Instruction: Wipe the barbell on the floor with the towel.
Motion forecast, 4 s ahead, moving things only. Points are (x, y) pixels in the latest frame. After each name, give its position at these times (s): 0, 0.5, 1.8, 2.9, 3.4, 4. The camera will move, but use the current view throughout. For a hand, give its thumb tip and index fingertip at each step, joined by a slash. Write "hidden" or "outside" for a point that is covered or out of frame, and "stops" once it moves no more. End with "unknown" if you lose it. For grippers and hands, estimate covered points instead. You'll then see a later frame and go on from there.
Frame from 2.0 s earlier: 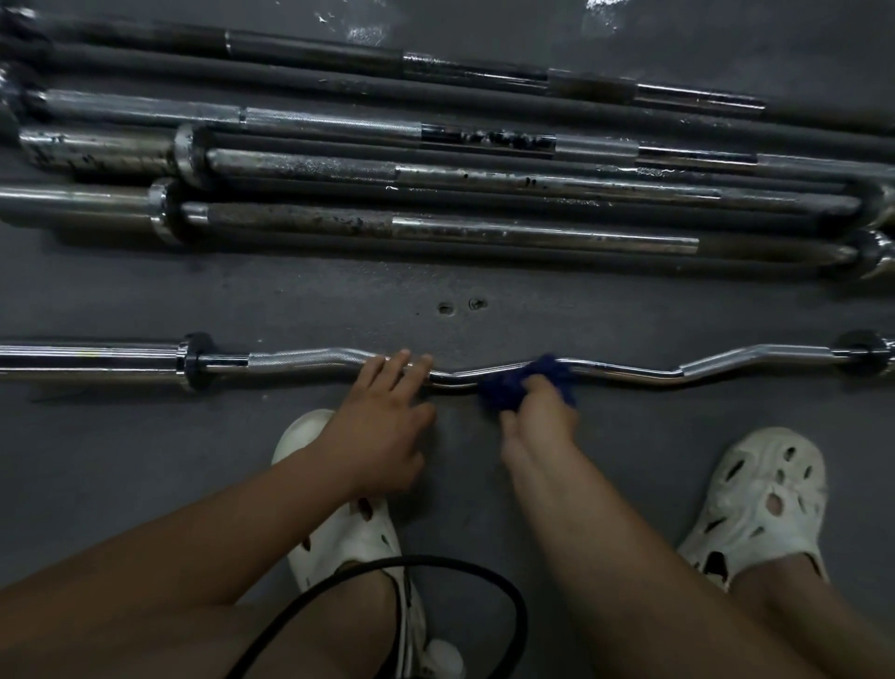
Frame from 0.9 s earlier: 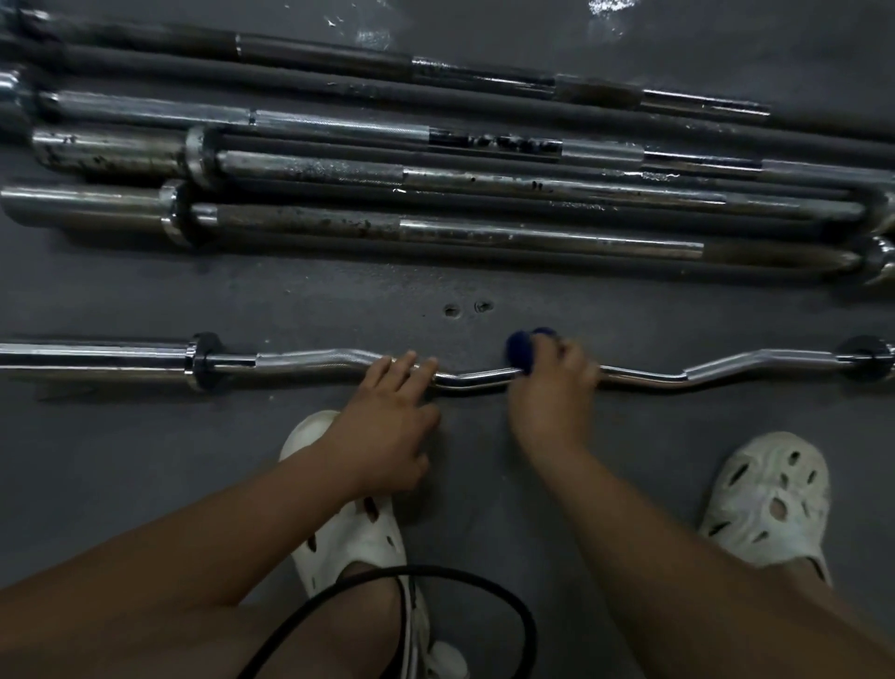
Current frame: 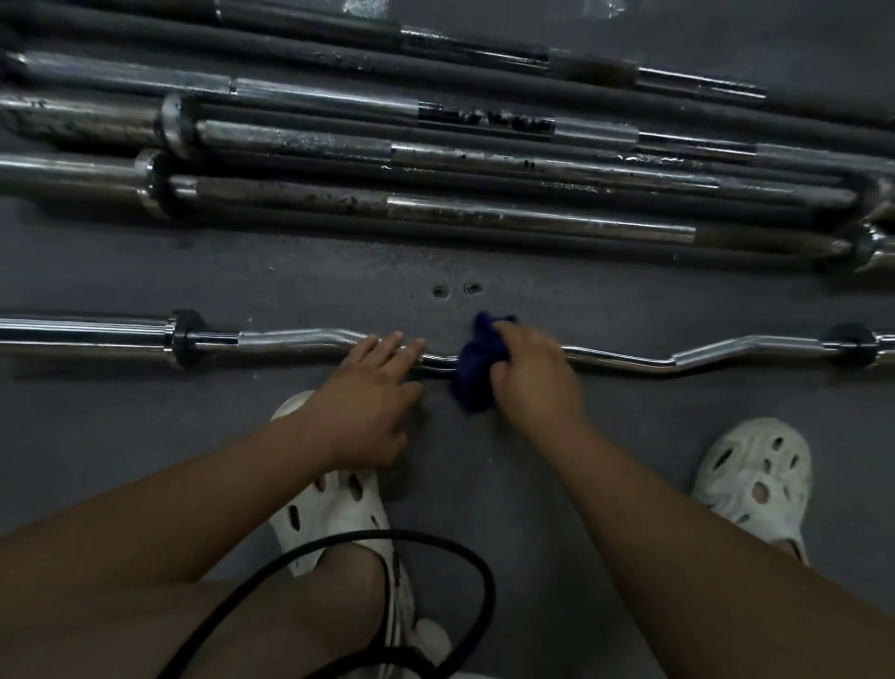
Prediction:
blue towel: (482, 364) (442, 369) (478, 372) (443, 362) (436, 364) (465, 377)
right hand: (507, 366)/(500, 322) (437, 396)/(450, 346) (488, 361)/(484, 349) (458, 397)/(439, 348) (455, 392)/(440, 342) (492, 387)/(471, 338)

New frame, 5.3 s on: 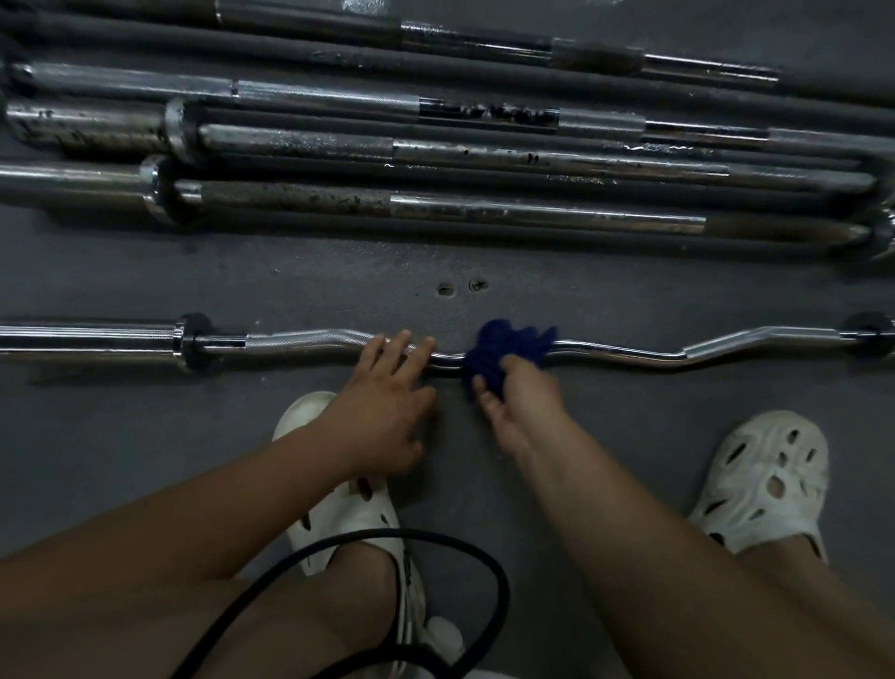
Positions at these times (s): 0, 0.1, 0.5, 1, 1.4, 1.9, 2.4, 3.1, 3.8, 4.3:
blue towel: (505, 351) (487, 352) (515, 319) (457, 351) (488, 335) (477, 344) (470, 345) (452, 344) (477, 352) (466, 368)
left hand: (425, 440)/(430, 399) (424, 439)/(431, 398) (421, 438)/(427, 398) (421, 441)/(431, 401) (409, 422)/(423, 388) (370, 414)/(390, 370) (356, 410)/(383, 369) (405, 408)/(432, 363) (435, 412)/(435, 386) (435, 421)/(438, 411)
right hand: (501, 360)/(509, 348) (505, 356)/(507, 348) (521, 345)/(526, 306) (469, 382)/(454, 334) (493, 371)/(484, 322) (498, 382)/(482, 332) (486, 370)/(477, 322) (471, 378)/(459, 325) (496, 394)/(491, 337) (502, 378)/(489, 327)

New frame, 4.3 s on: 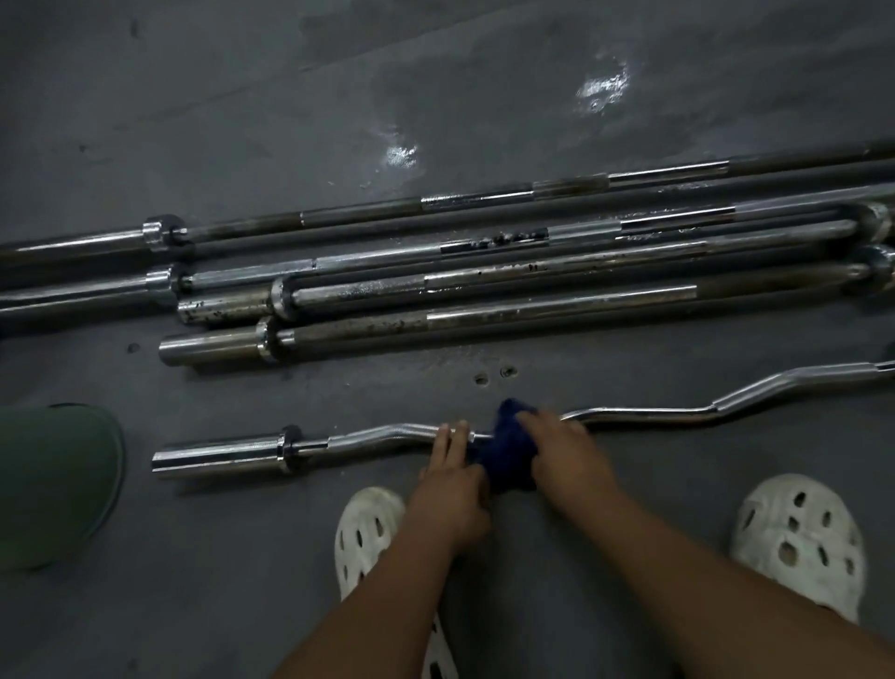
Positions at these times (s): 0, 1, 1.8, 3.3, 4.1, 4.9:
blue towel: (506, 448) (564, 431) (502, 435) (530, 471) (536, 456) (429, 438)
left hand: (484, 499)/(487, 490) (477, 496)/(479, 493) (485, 491)/(489, 484) (447, 527)/(451, 489) (447, 498)/(437, 447) (417, 483)/(396, 421)
right hand: (539, 453)/(521, 409) (584, 453)/(589, 402) (508, 437)/(514, 433) (531, 476)/(522, 451) (545, 483)/(531, 450) (428, 453)/(432, 428)

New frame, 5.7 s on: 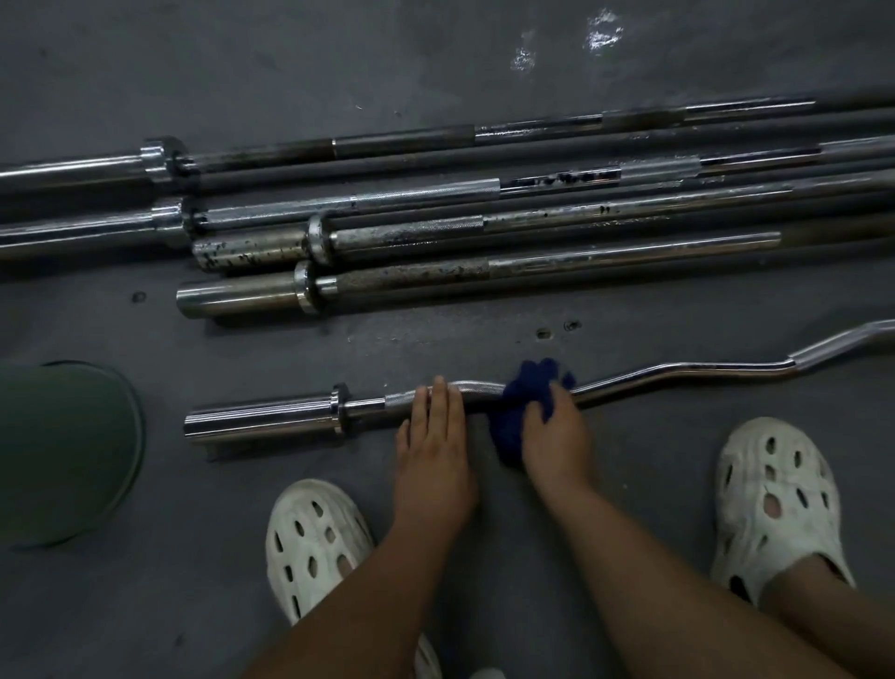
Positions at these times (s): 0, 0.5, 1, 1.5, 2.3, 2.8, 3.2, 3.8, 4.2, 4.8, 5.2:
blue towel: (526, 403) (492, 403) (526, 398) (494, 396) (435, 398) (445, 392) (369, 405) (413, 412) (431, 413) (494, 415) (489, 418)
left hand: (462, 456)/(449, 382) (466, 455)/(452, 383) (463, 454)/(449, 380) (459, 453)/(450, 381) (438, 458)/(423, 391) (422, 464)/(402, 398) (420, 516)/(386, 452) (399, 487)/(373, 424) (428, 477)/(403, 409) (431, 476)/(409, 406) (437, 465)/(418, 391)
right hand: (529, 404)/(537, 383) (513, 397)/(510, 369) (543, 418)/(533, 376) (505, 419)/(499, 378) (453, 417)/(436, 386) (450, 411)/(441, 377) (383, 399)/(359, 379) (429, 409)/(432, 382) (453, 433)/(444, 408) (514, 411)/(519, 390) (521, 413)/(516, 394)

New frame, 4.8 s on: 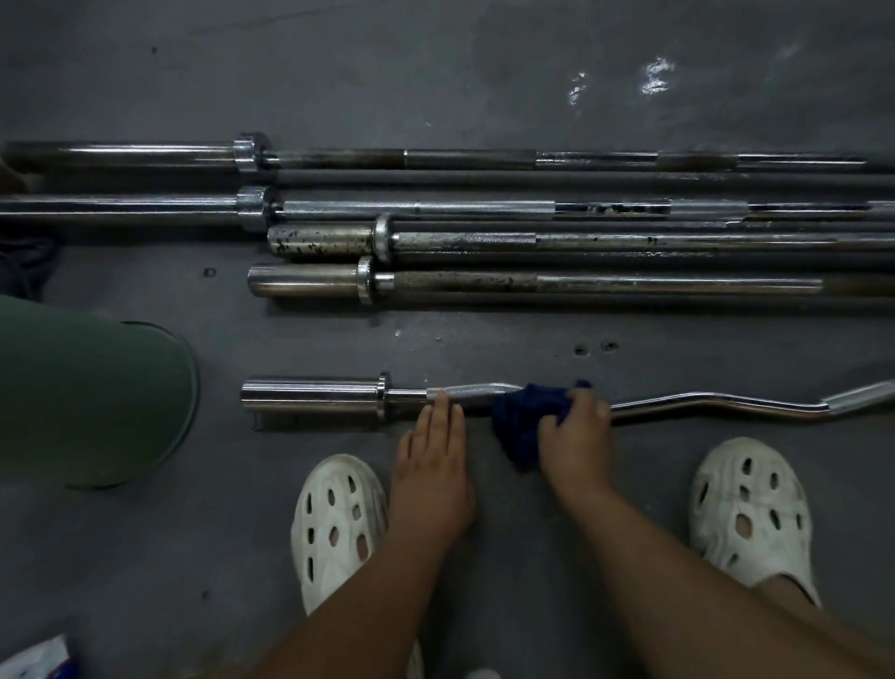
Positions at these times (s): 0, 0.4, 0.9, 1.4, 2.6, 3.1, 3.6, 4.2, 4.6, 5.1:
blue towel: (529, 420) (524, 422) (539, 424) (520, 400) (410, 379) (415, 396) (436, 409) (423, 409) (479, 383) (466, 391)
left hand: (465, 469)/(452, 399) (472, 459)/(462, 386) (489, 459)/(490, 391) (474, 465)/(462, 394) (433, 453)/(399, 390) (408, 482)/(394, 412) (414, 469)/(417, 434) (414, 462)/(415, 440) (421, 457)/(411, 388) (447, 455)/(436, 384)
right hand: (549, 418)/(555, 400) (556, 421)/(553, 403) (556, 420)/(562, 391) (516, 401)/(533, 384) (405, 408)/(394, 385) (419, 398)/(408, 372) (449, 407)/(446, 380) (433, 405)/(433, 398) (503, 359)/(507, 353) (482, 403)/(473, 377)

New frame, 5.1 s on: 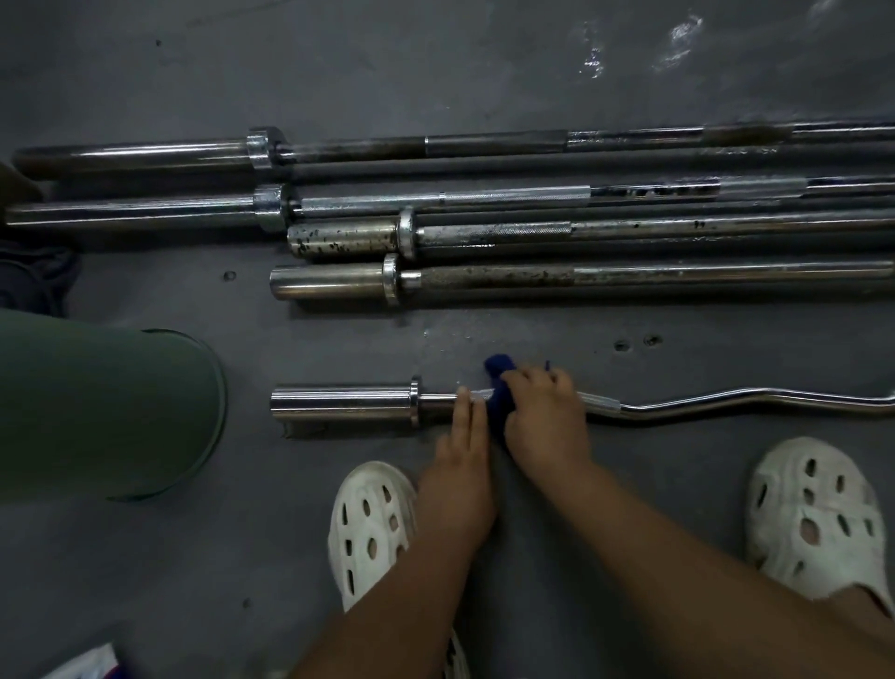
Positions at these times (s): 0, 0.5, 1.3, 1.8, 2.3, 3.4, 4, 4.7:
blue towel: (501, 395) (579, 418) (602, 420) (574, 415) (591, 414) (615, 432) (639, 445) outside
left hand: (484, 463)/(470, 390) (516, 470)/(526, 393) (548, 453)/(526, 380) (523, 468)/(521, 389) (513, 471)/(521, 391) (547, 471)/(530, 391) (631, 491)/(610, 407) outside
right hand: (519, 408)/(507, 379) (618, 425)/(616, 393) (641, 424)/(630, 393) (589, 436)/(580, 398) (641, 404)/(638, 381) (666, 419)/(667, 398) (651, 443)/(627, 420) outside/(892, 494)

